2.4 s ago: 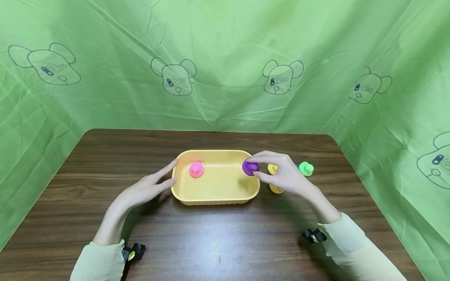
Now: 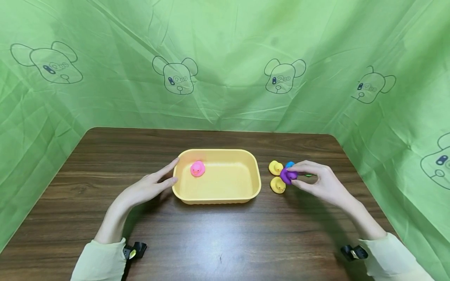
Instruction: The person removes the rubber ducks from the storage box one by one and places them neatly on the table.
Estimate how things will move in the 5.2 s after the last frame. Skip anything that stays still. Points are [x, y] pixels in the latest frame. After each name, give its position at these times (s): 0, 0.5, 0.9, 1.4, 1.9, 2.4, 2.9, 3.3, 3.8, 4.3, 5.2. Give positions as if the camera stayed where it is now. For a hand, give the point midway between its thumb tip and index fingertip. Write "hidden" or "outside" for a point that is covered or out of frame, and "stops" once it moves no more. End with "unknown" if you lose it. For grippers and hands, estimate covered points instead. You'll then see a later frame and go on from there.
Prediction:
purple rubber duck: [288, 176] [294, 180] stops
right hand: [290, 178] [296, 182] [297, 185] [297, 186] [299, 181] [299, 170] [291, 168] [284, 164] [272, 161] [257, 156] [226, 150]

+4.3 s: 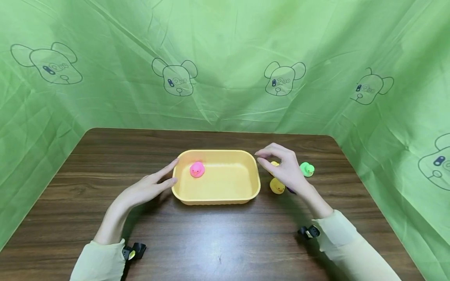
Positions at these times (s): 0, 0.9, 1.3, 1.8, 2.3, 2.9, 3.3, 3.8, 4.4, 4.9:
right hand: [256, 158] [226, 152] [210, 155] [198, 160] [194, 162] [190, 165] [189, 168] stops

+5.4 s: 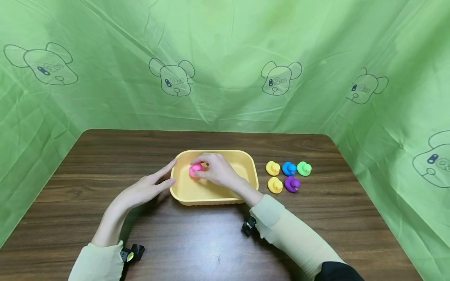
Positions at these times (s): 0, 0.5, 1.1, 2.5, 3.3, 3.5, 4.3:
pink rubber duck: [196, 170] [202, 170] [215, 168] [256, 164] [280, 165] [287, 166] [305, 178]
right hand: [189, 170] [195, 171] [210, 169] [253, 166] [280, 167] [286, 168] [307, 178]

